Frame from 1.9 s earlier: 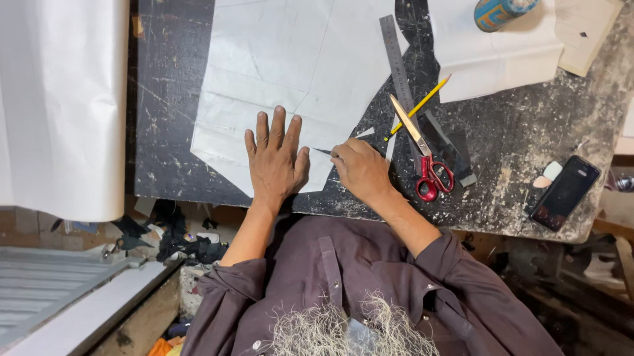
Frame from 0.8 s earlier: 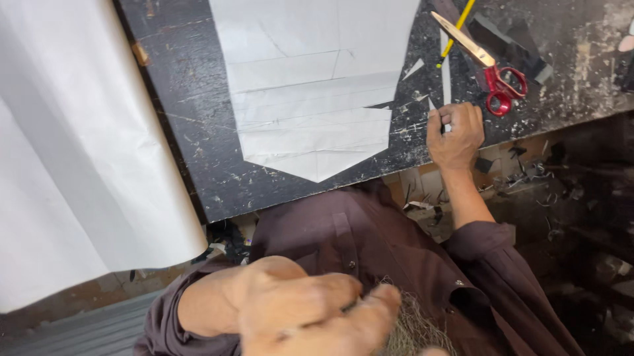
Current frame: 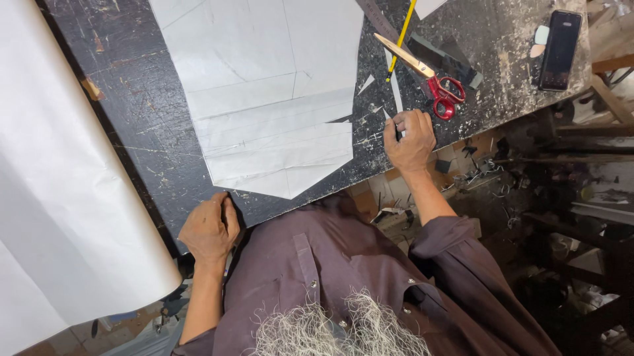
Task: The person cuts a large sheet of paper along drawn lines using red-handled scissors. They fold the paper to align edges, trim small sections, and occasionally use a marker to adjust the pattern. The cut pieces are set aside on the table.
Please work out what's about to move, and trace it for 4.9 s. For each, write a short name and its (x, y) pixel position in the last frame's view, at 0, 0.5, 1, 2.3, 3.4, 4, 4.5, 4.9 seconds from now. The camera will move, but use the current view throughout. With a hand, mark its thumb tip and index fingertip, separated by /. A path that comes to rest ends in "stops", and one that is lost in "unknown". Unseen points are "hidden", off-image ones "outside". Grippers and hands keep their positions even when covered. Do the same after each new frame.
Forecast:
large white paper pattern: (267, 79) (267, 79) (267, 79) (267, 79) (267, 79) (267, 79) (246, 56) (241, 19)
left hand: (226, 200)/(225, 196) (224, 205)/(222, 201) (218, 203)/(200, 195) (325, 143)/(327, 125) (300, 202)/(308, 162) (287, 223)/(294, 196) (289, 172)/(285, 168) (282, 92)/(267, 75)
right hand: (389, 121)/(396, 121) (388, 124)/(396, 127) (387, 122)/(395, 117) (388, 125)/(400, 119) (386, 130)/(398, 123) (393, 140)/(399, 132) (353, 152)/(353, 143) (348, 101)/(349, 96)

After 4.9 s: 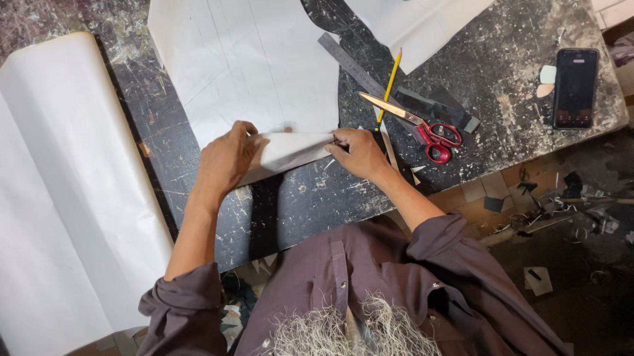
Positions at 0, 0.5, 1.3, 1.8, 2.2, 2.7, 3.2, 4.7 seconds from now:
red-handled scissors: (416, 122) (416, 122) (416, 122) (416, 122) (416, 122) (416, 122) (416, 106) (460, 108)
left hand: (263, 145)/(252, 132) (269, 135)/(265, 120) (269, 121)/(264, 115) (282, 181)/(289, 165) (278, 192)/(286, 181) (272, 205)/(282, 186) (280, 182)/(268, 154) (231, 193)/(215, 190)
right hand: (329, 147)/(331, 142) (329, 138)/(334, 124) (347, 155)/(325, 136) (342, 174)/(342, 171) (326, 175)/(325, 144) (348, 167)/(343, 149) (435, 126)/(437, 101) (451, 136)/(465, 130)

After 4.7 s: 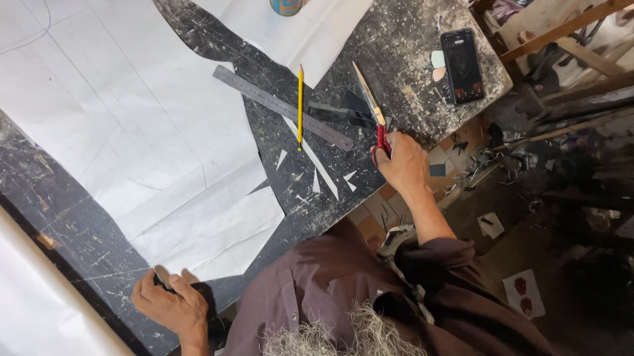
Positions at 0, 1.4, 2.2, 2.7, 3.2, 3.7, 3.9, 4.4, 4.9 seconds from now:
red-handled scissors: (378, 117) (393, 131) stops
yellow pencil: (300, 107) (300, 107) (300, 107) (300, 107) (300, 107) (300, 107) (300, 107) (300, 107) (354, 85)
tapered white paper scrap: hidden (375, 165) (375, 165) (371, 167) (391, 183) (465, 206) (459, 203) (329, 180) (335, 178)
left hand: (173, 275)/(153, 274) (328, 273)/(328, 263) unknown
right hand: (377, 149)/(388, 140) (451, 302)/(454, 293) (408, 164)/(410, 160) (398, 144)/(401, 140) (422, 178)/(424, 170) (479, 207)/(467, 197) (500, 196)/(497, 185) (404, 142)/(396, 129) (363, 121)/(349, 113)

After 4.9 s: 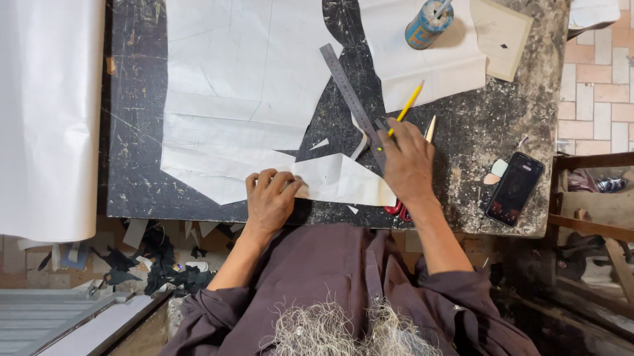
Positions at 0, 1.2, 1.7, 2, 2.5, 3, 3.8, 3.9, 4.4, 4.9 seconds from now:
red-handled scissors: (414, 173) (367, 212) (364, 203) (365, 192) (389, 162) stops
blue glue can: (428, 25) (428, 25) (428, 25) (428, 25) (428, 25) (365, 58) (344, 93) stops
gray-handled glue brush: (444, 6) (444, 6) (444, 6) (444, 6) (444, 6) (391, 47) (392, 97) (388, 117) (341, 173) (346, 167)
tapered white paper scrap: (332, 181) (345, 164) (338, 165) (335, 169) (332, 170) (320, 167) stops
left hand: (290, 188)/(300, 181) (311, 185)/(324, 169) (313, 187)/(325, 171) (313, 187)/(324, 173) (318, 198)/(329, 174) (279, 137)/(274, 115) (352, 111)/(338, 68) (336, 115)/(327, 68) (300, 176)/(294, 156) (299, 177)/(293, 155)
right hand: (389, 150)/(383, 134) (363, 241)/(369, 247) (356, 230)/(363, 244) (358, 214)/(365, 226) (412, 108)/(440, 83) (352, 70)/(388, 20) (387, 89)/(396, 95) (389, 103)/(391, 111) (335, 173)/(339, 170) (337, 173)/(339, 165)

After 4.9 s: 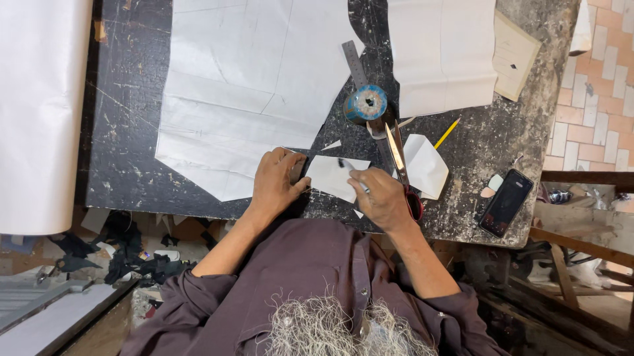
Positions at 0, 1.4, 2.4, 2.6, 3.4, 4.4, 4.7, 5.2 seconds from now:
gray-handled glue brush: (356, 175) (377, 106) stops
tapered white paper scrap: (335, 176) (335, 176) (323, 162) (323, 161) (325, 149) (323, 161) stops
left hand: (306, 181)/(302, 158) (262, 195)/(272, 184) (269, 199)/(273, 195) (278, 205)/(277, 188) (293, 179)/(289, 144) (294, 177)/(288, 141) (293, 180)/(287, 143) (330, 199)/(324, 153)
right hand: (349, 182)/(353, 175) (351, 214)/(360, 199) (319, 200)/(322, 180) (320, 200)/(322, 179) (287, 194)/(289, 155) (280, 192)/(290, 144) (326, 199)/(352, 167) (396, 221)/(407, 204)

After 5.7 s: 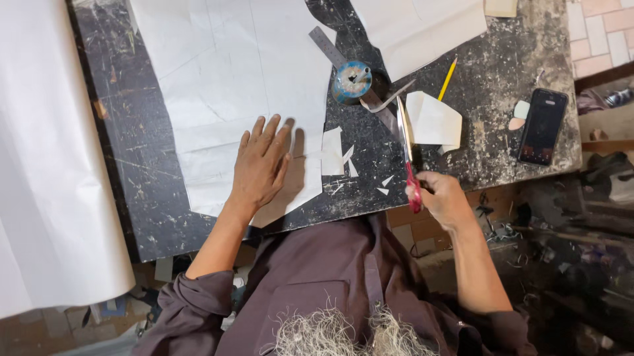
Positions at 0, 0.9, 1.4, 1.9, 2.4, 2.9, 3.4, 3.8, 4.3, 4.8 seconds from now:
red-handled scissors: (409, 161) (325, 211) (327, 213) (325, 210) (325, 200) (326, 205) (329, 220) (336, 229) (331, 213) (334, 202)
left hand: (287, 156)/(286, 122) (309, 155)/(312, 128) stops
right hand: (405, 187)/(404, 184) (313, 240)/(318, 247) (317, 243)/(322, 252) (314, 238)/(317, 253) (313, 225)/(316, 238) (315, 231)/(318, 245) (325, 249)/(326, 263) (351, 256)/(342, 276) (326, 238)/(323, 252) (325, 224)/(327, 241)

